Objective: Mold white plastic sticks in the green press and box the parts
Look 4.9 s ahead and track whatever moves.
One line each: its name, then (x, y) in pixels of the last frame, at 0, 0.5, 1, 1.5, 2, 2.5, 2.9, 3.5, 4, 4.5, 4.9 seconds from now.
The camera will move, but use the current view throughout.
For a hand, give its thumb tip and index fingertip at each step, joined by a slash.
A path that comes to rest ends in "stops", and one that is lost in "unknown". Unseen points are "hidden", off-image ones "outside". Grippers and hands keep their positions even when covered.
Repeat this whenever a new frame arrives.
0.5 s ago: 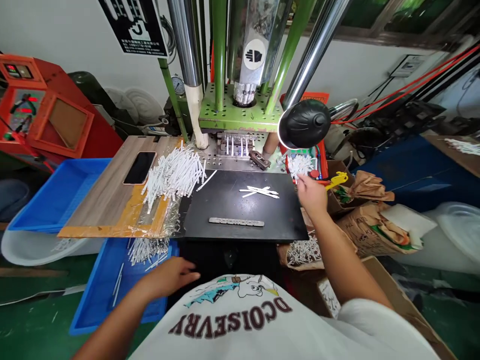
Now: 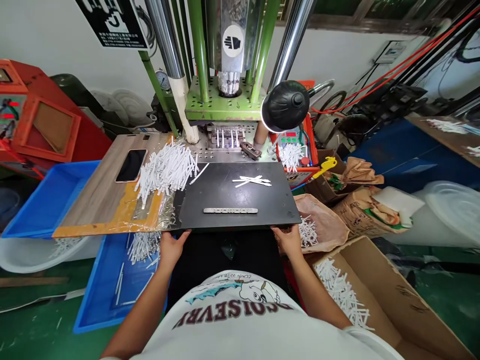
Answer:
slotted metal bar: (230, 210) (230, 210) (230, 210) (230, 210) (232, 205) (227, 209) (213, 207) (209, 210) (223, 205) stops
white flat strip: (199, 173) (199, 173) (199, 173) (199, 173) (203, 173) (184, 184) (164, 195) (161, 199) (210, 199) (213, 200) (216, 200)
white flat strip: hidden hidden hidden hidden hidden hidden hidden hidden (234, 179) (232, 206) (229, 197)
left hand: (188, 227)/(180, 221) (188, 227)/(178, 219) (188, 226)/(178, 219) (175, 225)/(177, 218) (192, 182)/(198, 179) (188, 189)/(193, 183) (172, 197)/(170, 195) (173, 203)/(169, 200) (212, 206)/(215, 206) (212, 209)/(220, 206) (196, 191)/(199, 182)
right hand: (271, 224)/(282, 216) (271, 224)/(283, 215) (271, 224)/(282, 215) (291, 211)/(291, 200) (240, 214)/(238, 202) (230, 206)/(219, 207) (222, 207)/(217, 204) (190, 188)/(192, 180) (224, 194)/(224, 192) (227, 204)/(225, 208) (223, 194)/(215, 188)

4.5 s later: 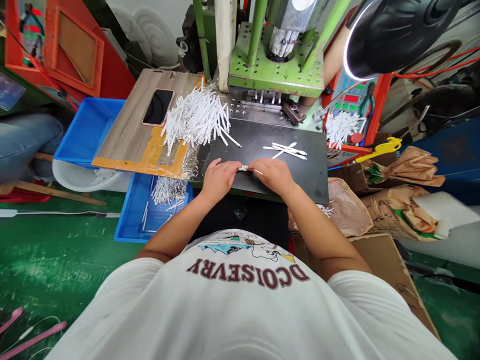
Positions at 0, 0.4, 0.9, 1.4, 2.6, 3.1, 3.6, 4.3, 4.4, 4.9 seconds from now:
slotted metal bar: (245, 168) (242, 167) (242, 167) (245, 168) (245, 172) (251, 177) (252, 178) (250, 177) (249, 178) (246, 174)
white flat strip: (255, 171) (255, 161) (255, 161) (255, 161) hidden hidden hidden hidden hidden hidden
white flat strip: (232, 139) (232, 139) (248, 144) (265, 170) hidden hidden hidden hidden hidden hidden
left hand: (234, 170)/(242, 169) (220, 147)/(225, 138) (215, 147)/(217, 144) (229, 165)/(231, 166) (172, 111)/(150, 88) (137, 129)/(132, 119) (137, 132)/(145, 114) (129, 93)/(129, 81) (127, 103)/(130, 95) (217, 176)/(221, 166)
right hand: (251, 168)/(246, 171) (249, 156)/(241, 148) (256, 156)/(254, 155) (259, 168)/(255, 168) (265, 169)/(262, 153) (267, 173)/(267, 160) (268, 175)/(266, 158) (265, 173)/(266, 158) (266, 173)/(266, 158) (263, 176)/(259, 168)

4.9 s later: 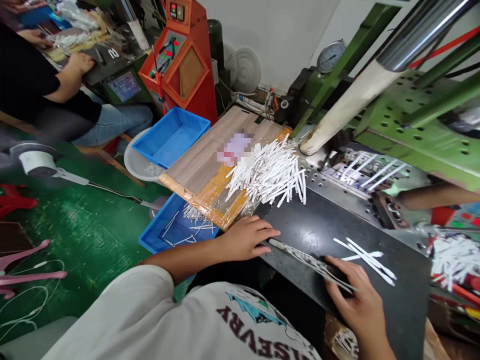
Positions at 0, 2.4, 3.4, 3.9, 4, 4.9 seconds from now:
slotted metal bar: (301, 256) (310, 258) (310, 252) (333, 210) (346, 195) hidden
left hand: (270, 247)/(278, 236) (373, 173)/(372, 184) (284, 241)/(288, 232) (311, 197)/(311, 194) (319, 185)/(318, 183) (347, 174)/(351, 167)
right hand: (327, 276)/(324, 262) (365, 153)/(362, 158) (355, 297)/(355, 282) (366, 235)/(362, 227) (373, 221)/(368, 214) (445, 220)/(424, 203)

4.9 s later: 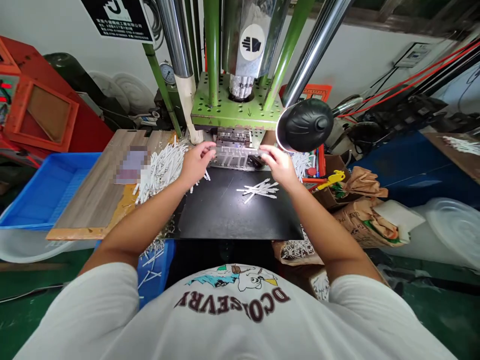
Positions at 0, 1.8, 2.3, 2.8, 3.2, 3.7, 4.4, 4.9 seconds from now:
slotted metal bar: (237, 150) (232, 213) stops

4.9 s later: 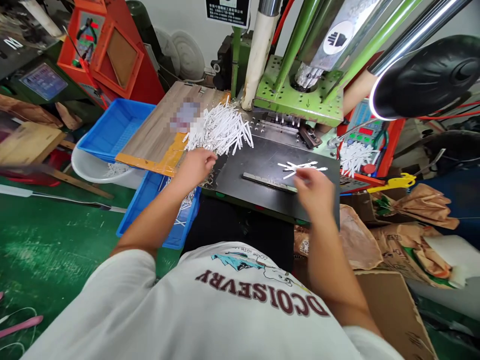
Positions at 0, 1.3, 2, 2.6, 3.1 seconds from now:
white flat strip: hidden hidden hidden (251, 150) (294, 180)
left hand: (211, 166)/(214, 165) (263, 179)/(264, 180) (232, 159)/(241, 153) (236, 157)/(239, 154) (257, 178)/(258, 179)
right hand: (279, 171)/(276, 166) (281, 183)/(277, 181) (267, 154)/(259, 149) (254, 158)/(260, 151) (287, 184)/(289, 184)

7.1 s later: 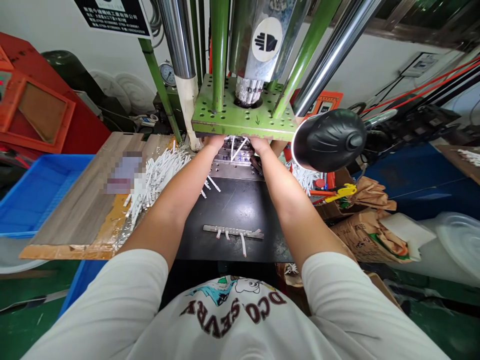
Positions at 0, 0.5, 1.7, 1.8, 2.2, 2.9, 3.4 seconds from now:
slotted metal bar: hidden hidden hidden hidden (234, 166) (233, 221) (228, 223)
slotted metal bar: (233, 231) (233, 231) (233, 231) (233, 231) (234, 230) (244, 146) (237, 141)
molded white sticks on runner: hidden (232, 158) (256, 202) stops

